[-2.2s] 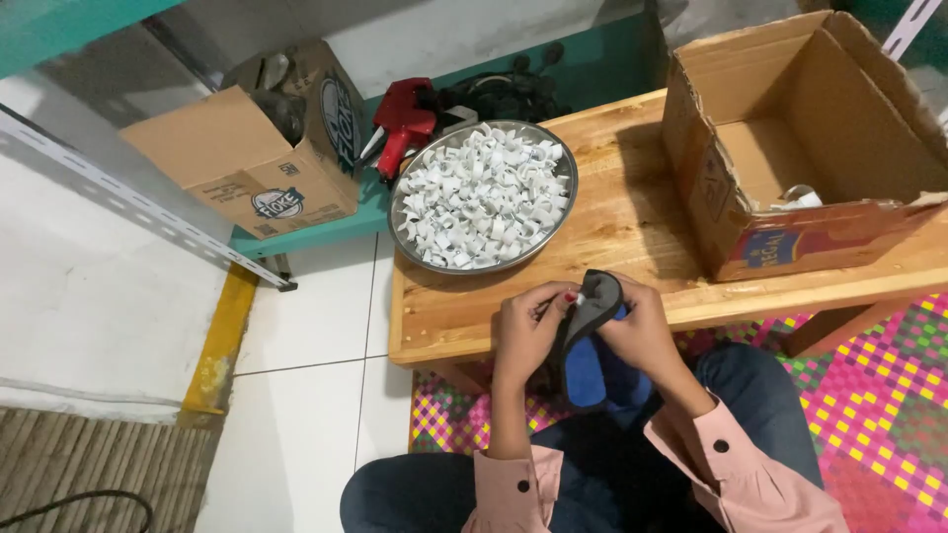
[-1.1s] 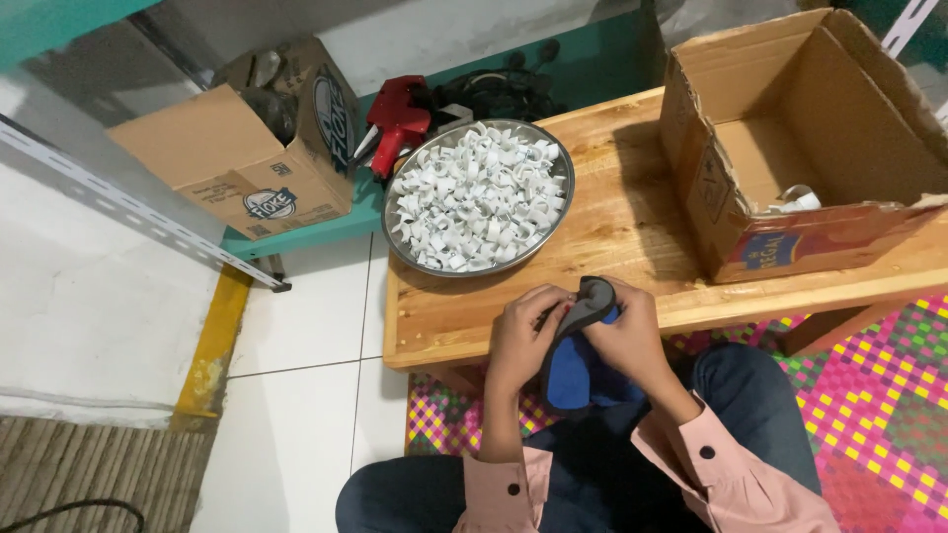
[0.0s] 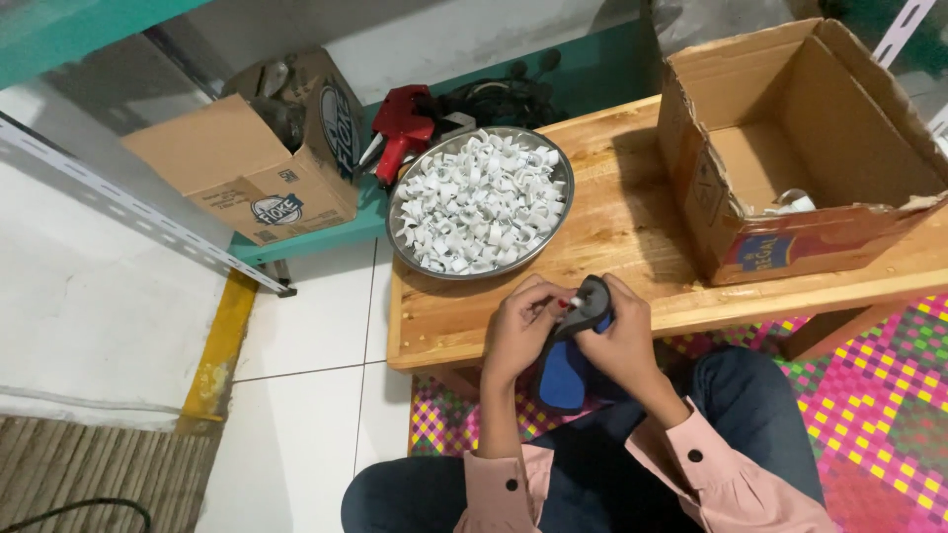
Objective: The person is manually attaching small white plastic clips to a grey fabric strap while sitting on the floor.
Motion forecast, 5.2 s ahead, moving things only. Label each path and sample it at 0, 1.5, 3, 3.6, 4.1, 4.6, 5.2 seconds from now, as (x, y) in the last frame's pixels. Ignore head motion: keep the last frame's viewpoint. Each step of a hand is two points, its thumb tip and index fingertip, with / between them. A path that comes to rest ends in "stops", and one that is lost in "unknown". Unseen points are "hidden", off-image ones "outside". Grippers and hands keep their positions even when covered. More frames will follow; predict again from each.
grey and blue cloth: (575, 346) (591, 325) (577, 342) (588, 336) (595, 327) stops
small white plastic clip: (575, 302) (558, 289) (557, 296) (540, 295) (536, 285) (574, 306) hidden
left hand: (569, 294)/(574, 295) (553, 290)/(547, 285) (564, 295)/(554, 281) (542, 297)/(537, 283) (543, 290)/(540, 282) (565, 297)/(543, 285) (562, 311)/(569, 288)
right hand: (569, 310)/(588, 313) (604, 293)/(596, 290) (593, 311)/(581, 305) (609, 295)/(593, 283) (601, 299)/(590, 289) (571, 316)/(570, 290) (582, 294)/(576, 282)

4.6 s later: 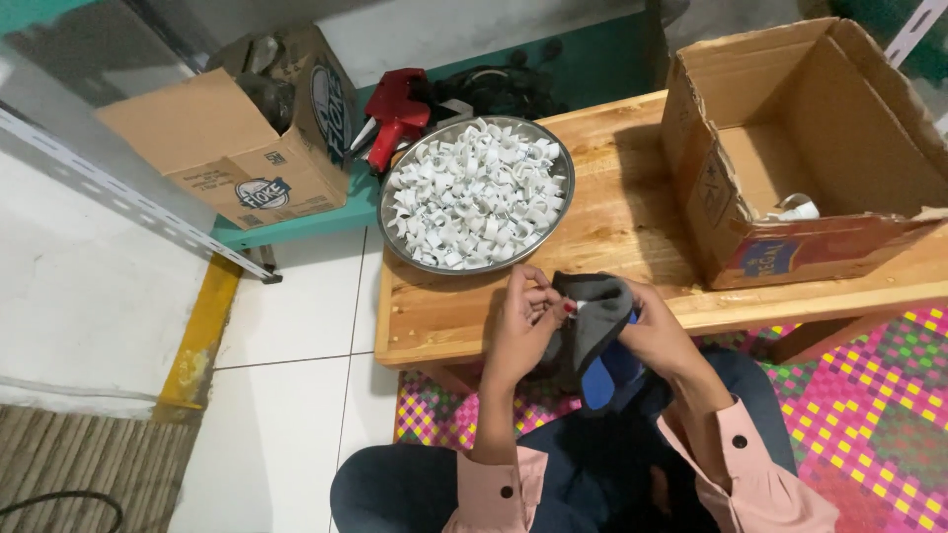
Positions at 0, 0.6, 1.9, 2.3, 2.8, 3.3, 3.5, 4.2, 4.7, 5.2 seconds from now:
grey and blue cloth: (597, 335) (593, 329) (601, 339) (598, 342) (597, 339) (597, 350) (596, 350) (593, 334) (580, 331) (578, 343)
small white plastic clip: (576, 306) hidden hidden hidden hidden hidden hidden (559, 283) (569, 292) hidden
left hand: (567, 297)/(545, 283) (564, 311)/(573, 288) (570, 328)/(579, 293) (571, 334)/(573, 300) (572, 335)/(574, 306) (574, 333)/(573, 307) (575, 327)/(576, 301) (550, 294)/(545, 284) (567, 307)/(561, 289) (574, 327)/(560, 273)
right hand: (572, 317)/(573, 289) (584, 294)/(579, 281) (582, 304)/(582, 301) (590, 303)/(582, 309) (591, 305)/(582, 305) (577, 323)/(581, 316) (582, 314)/(580, 307) (626, 273)/(630, 270) (566, 311)/(570, 284) (590, 307)/(579, 300)

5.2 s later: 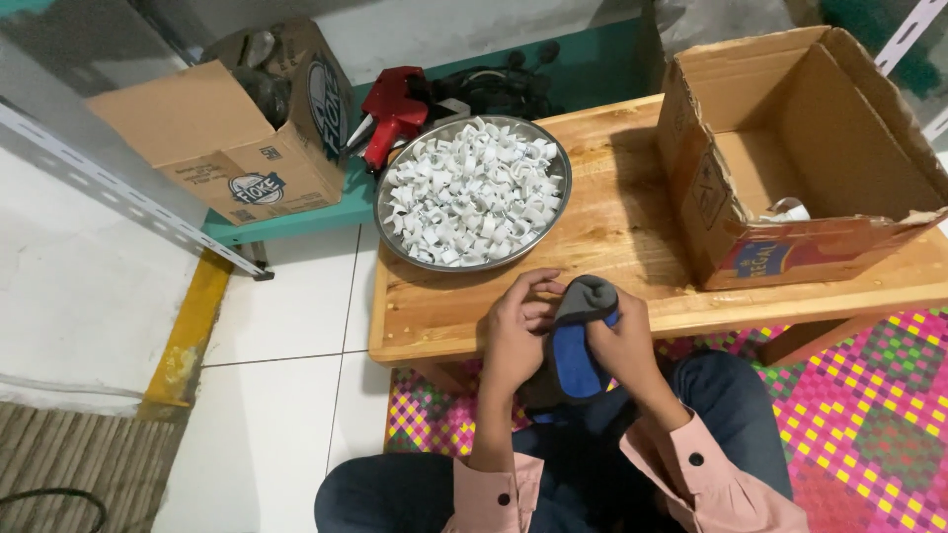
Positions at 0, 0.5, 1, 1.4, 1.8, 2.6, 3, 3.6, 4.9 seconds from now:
grey and blue cloth: (575, 343) (578, 340) (585, 338) (602, 334) (627, 336) (593, 282) (612, 337) (615, 314) (587, 331)
small white plastic clip: hidden hidden hidden (573, 274) (625, 260) hidden hidden hidden hidden
left hand: (571, 327)/(557, 273) (566, 321)/(559, 265) (558, 308)/(565, 290) (554, 286)/(554, 283) (616, 279)/(608, 276) (872, 219)/(856, 215) (832, 144)/(856, 138) (498, 205)/(471, 173) (496, 207)/(467, 182)
right hand: (586, 307)/(576, 300) (593, 304)/(582, 305) (598, 304)/(578, 281) (625, 279)/(611, 266) (626, 275)/(607, 262) (599, 316)/(605, 287) (607, 303)/(600, 283) (638, 274)/(639, 259) (604, 284)/(595, 276)

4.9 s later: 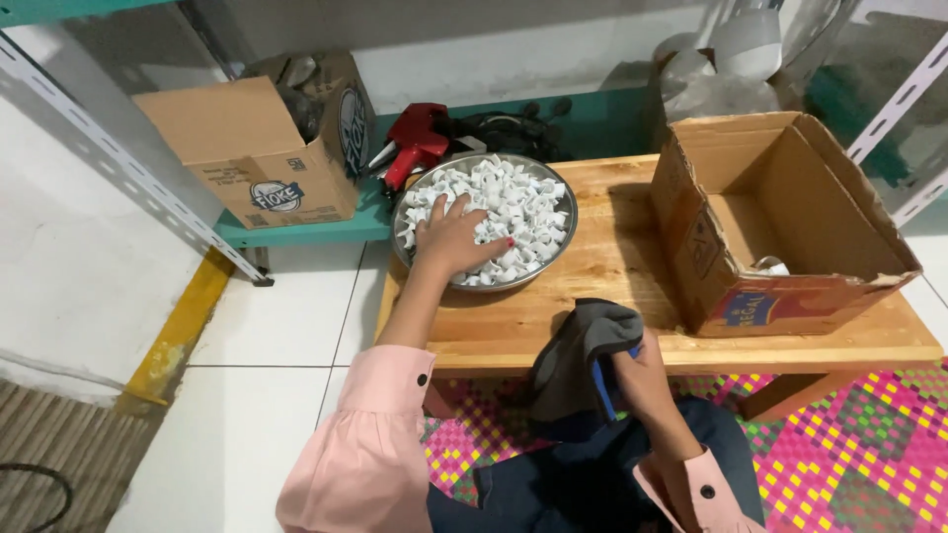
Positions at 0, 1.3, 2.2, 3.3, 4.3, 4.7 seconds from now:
grey and blue cloth: (585, 367) (583, 365) (572, 356) (570, 365) (563, 358) (561, 359)
small white plastic clip: hidden (479, 237) (538, 312) (531, 306) (539, 304) (539, 304)
left hand: (513, 242)/(486, 217) (504, 253)/(484, 233) (535, 315)/(545, 306) (539, 313)/(524, 295) (545, 308)/(537, 298) (546, 309)/(533, 297)
right hand: (605, 325)/(597, 316) (612, 319)/(609, 310) (604, 292)/(597, 288) (563, 312)/(562, 287) (557, 312)/(559, 303) (556, 312)/(558, 305)

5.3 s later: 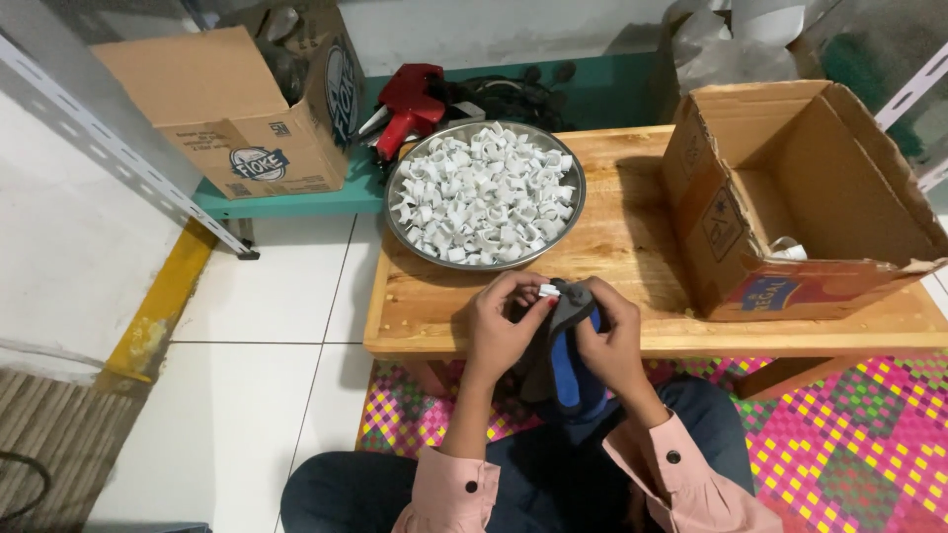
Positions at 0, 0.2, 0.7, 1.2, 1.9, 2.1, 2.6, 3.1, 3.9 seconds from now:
grey and blue cloth: (567, 349) (575, 352) (588, 362) (577, 338) (575, 343) (574, 344) (570, 347) (573, 351) (577, 353)
small white plastic clip: (548, 290) (553, 292) (557, 291) (547, 291) (549, 298) (546, 303) (556, 305) (567, 301) hidden
left hand: (553, 299)/(546, 284) (554, 300)/(550, 285) (559, 303)/(561, 298) (545, 297)/(535, 289) (540, 304)/(543, 295) (536, 306)/(541, 298) (550, 308)/(555, 299) (556, 306)/(560, 300) (553, 316)/(561, 312)
right hand: (570, 296)/(564, 307) (569, 292)/(566, 307) (571, 280)/(576, 301) (622, 272)/(605, 278) (600, 289)/(576, 288) (596, 293)/(574, 291) (589, 294)/(567, 290) (573, 304)/(572, 296) (572, 298)/(565, 291)

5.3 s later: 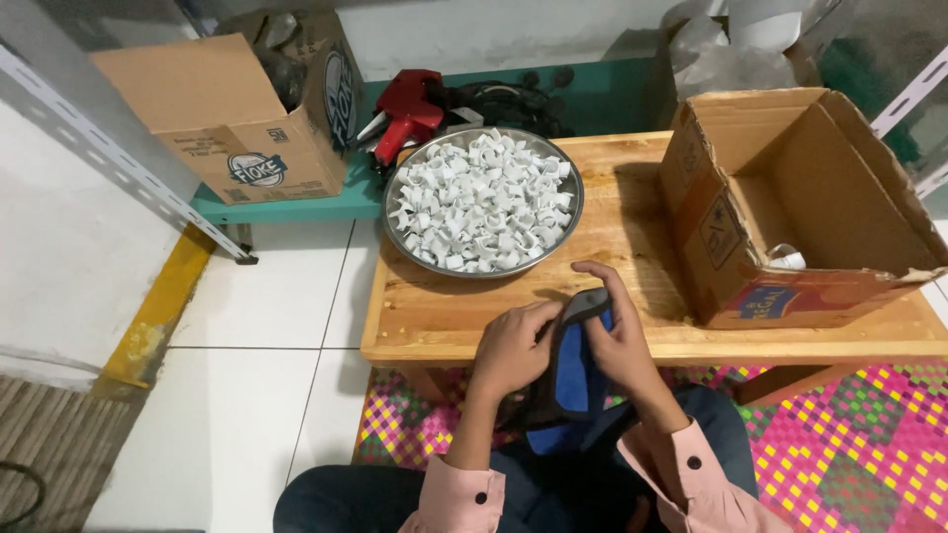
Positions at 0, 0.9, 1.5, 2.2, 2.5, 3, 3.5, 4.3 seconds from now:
small white plastic clip: hidden (565, 306) (555, 302) (547, 291) hidden hidden hidden hidden
left hand: (557, 319)/(566, 330) (543, 303)/(549, 323) (527, 293)/(532, 319) (526, 297)/(540, 307) (541, 310)/(551, 318) (557, 319)/(557, 342) (554, 321)/(544, 355) (563, 324)/(564, 349)
right hand: (587, 309)/(577, 261) (591, 309)/(587, 248) (596, 304)/(595, 245) (602, 290)/(615, 239) (566, 320)/(573, 245) (589, 322)/(582, 274) (583, 330)/(566, 301) (594, 334)/(578, 299)

